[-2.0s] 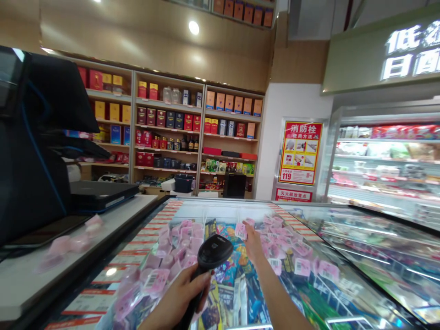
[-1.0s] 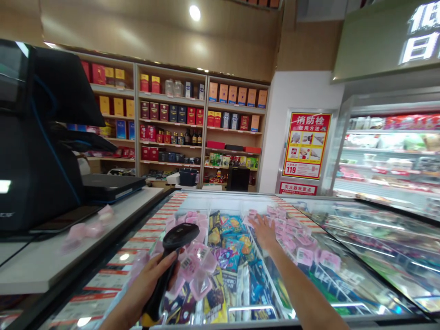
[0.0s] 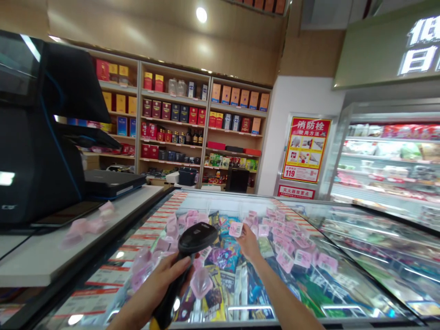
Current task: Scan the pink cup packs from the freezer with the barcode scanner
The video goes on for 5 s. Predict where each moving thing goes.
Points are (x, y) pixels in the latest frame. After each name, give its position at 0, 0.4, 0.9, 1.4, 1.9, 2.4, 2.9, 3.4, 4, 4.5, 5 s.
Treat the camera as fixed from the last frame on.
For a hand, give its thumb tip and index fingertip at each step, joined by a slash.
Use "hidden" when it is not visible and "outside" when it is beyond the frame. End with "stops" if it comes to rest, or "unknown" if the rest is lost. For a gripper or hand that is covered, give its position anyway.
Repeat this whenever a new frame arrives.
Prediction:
black and yellow barcode scanner: (188, 254) (200, 256) (188, 252) (177, 250) (175, 251) (179, 252) (195, 251) (166, 253) (156, 262) (170, 247) (190, 249)
pink cup pack: (236, 229) (236, 228) (245, 230) hidden hidden hidden hidden hidden hidden hidden hidden
pink cup pack: hidden hidden hidden (201, 253) (203, 252) (217, 235) (228, 226) (246, 234) (242, 234) hidden hidden
pink cup pack: (201, 282) (201, 282) (201, 282) (201, 282) (201, 282) (201, 282) (201, 282) (201, 282) (201, 259) (201, 245) (237, 229)
left hand: (193, 257)/(192, 270) (204, 262)/(200, 280) (196, 252)/(192, 268) (185, 248)/(185, 261) (182, 251)/(179, 268) (185, 254)/(182, 272) (200, 255)/(198, 266) (174, 249)/(174, 262) (164, 258)/(165, 272) (177, 244)/(179, 256) (195, 252)/(194, 266)
right hand: (236, 235)/(236, 226) (237, 234)/(237, 225) (245, 236)/(246, 231) (223, 249)/(220, 237) (206, 259)/(205, 248) (222, 243)/(220, 234) (231, 235)/(232, 225) (246, 237)/(247, 232) (188, 279)/(184, 259) (201, 255)/(203, 237) (244, 221)/(237, 225)

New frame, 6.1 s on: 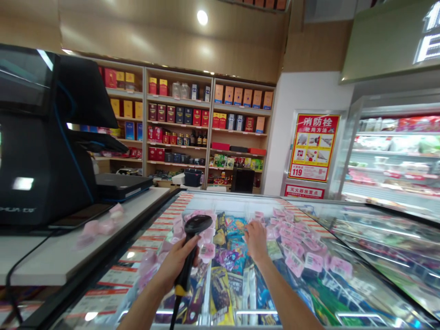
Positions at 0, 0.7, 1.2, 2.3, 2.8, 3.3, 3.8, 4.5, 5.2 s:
black and yellow barcode scanner: (192, 240) (185, 244) (201, 244) (181, 239) (182, 239) (193, 241) (196, 241) (178, 239) (174, 244)
pink cup pack: (207, 251) (218, 239) (245, 225) hidden hidden hidden hidden hidden hidden
pink cup pack: hidden hidden hidden (207, 233) (207, 233) (230, 223) (233, 222) hidden hidden
pink cup pack: hidden hidden hidden hidden hidden hidden hidden (208, 225) (219, 223)
left hand: (199, 237)/(200, 246) (191, 243)/(193, 250) (207, 245)/(204, 261) (189, 236)/(187, 248) (191, 236)/(190, 250) (200, 243)/(199, 255) (203, 242)/(202, 258) (186, 233)/(186, 245) (182, 243)/(179, 259)
right hand: (247, 232)/(243, 229) (219, 247)/(219, 226) (247, 232)/(248, 216) (251, 233)/(252, 223) (207, 234)/(211, 232) (233, 231)/(234, 223) (235, 231)/(235, 223) (245, 229)/(245, 221) (223, 229)/(222, 220)

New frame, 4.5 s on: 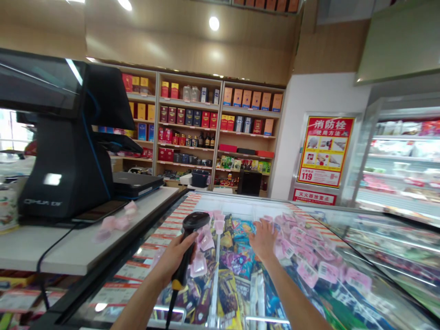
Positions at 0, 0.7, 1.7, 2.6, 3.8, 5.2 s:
pink cup pack: (219, 225) (229, 225) (255, 231) hidden hidden hidden
pink cup pack: hidden (220, 218) (220, 218) (217, 216) (246, 228) hidden
left hand: (198, 233)/(198, 245) (195, 243)/(192, 257) (200, 240)/(198, 254) (189, 240)/(184, 257) (199, 235)/(195, 252) (188, 233)/(186, 251)
right hand: (254, 232)/(254, 224) (232, 231)/(230, 222) (258, 236)/(254, 228) (219, 223)/(222, 213) (251, 232)/(248, 226) (226, 223)/(226, 216)

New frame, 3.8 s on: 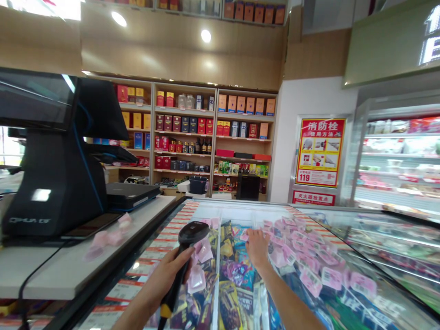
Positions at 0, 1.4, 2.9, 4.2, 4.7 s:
black and yellow barcode scanner: (186, 249) (178, 248) (174, 258) (175, 264) (187, 264)
pink cup pack: (214, 225) (218, 223) (255, 240) hidden hidden
pink cup pack: hidden hidden (205, 255) (224, 249) (230, 240)
left hand: (195, 248)/(191, 266) (184, 246)/(182, 266) (184, 253)/(181, 270) (185, 260)/(182, 281) (194, 262)/(192, 282)
right hand: (251, 239)/(247, 234) (225, 232)/(224, 224) (260, 246)/(258, 239) (225, 248)/(221, 251) (232, 247)/(232, 232)

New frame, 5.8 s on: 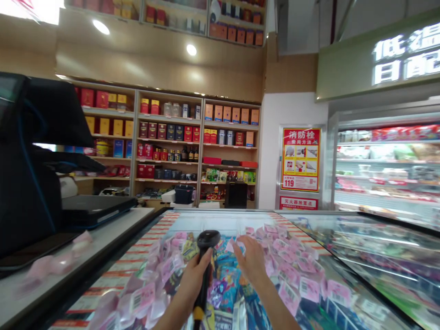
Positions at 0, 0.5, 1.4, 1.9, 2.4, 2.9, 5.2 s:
black and yellow barcode scanner: (206, 255) (225, 263) (224, 272) (264, 252) (270, 255) (261, 259) (252, 265)
pink cup pack: hidden (176, 252) (186, 252) (196, 258) (214, 253) (215, 251) hidden
pink cup pack: hidden hidden hidden hidden (179, 260) (186, 258) (221, 252)
left hand: (212, 248)/(211, 265) (182, 260)/(180, 252) (178, 252)/(180, 255) (188, 259)/(192, 261) (218, 259)/(215, 259) (183, 259)/(184, 253) (205, 264)/(209, 247)
right hand: (234, 246)/(234, 241) (225, 249)/(219, 257) (220, 256)/(212, 272) (259, 238)/(257, 243) (264, 241)/(264, 248) (254, 245)/(252, 251) (247, 250)/(244, 258)

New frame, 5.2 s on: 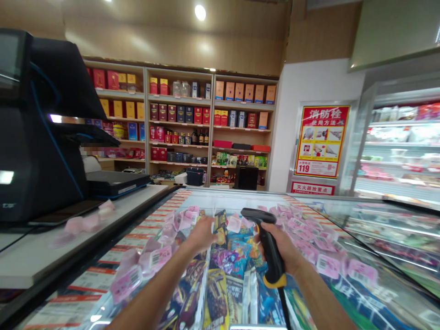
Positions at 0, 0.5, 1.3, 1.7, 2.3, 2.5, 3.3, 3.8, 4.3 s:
black and yellow barcode scanner: (267, 238) (266, 242) (264, 243) (263, 243) (261, 246) (262, 246) (280, 233) (271, 238) (260, 246)
pink cup pack: hidden hidden (157, 257) (178, 238) (210, 215) (211, 215) (237, 222) (236, 220) hidden
pink cup pack: hidden (159, 269) (159, 269) (159, 269) (159, 269) (159, 269) (159, 269) (205, 246) (202, 227)
right hand: (262, 224)/(258, 232) (260, 226)/(256, 233) (258, 230)/(255, 237) (257, 229)/(253, 239) (256, 229)/(248, 245) (257, 228)/(249, 243) (276, 218)/(272, 224) (265, 222)/(261, 230) (255, 231)/(249, 242)

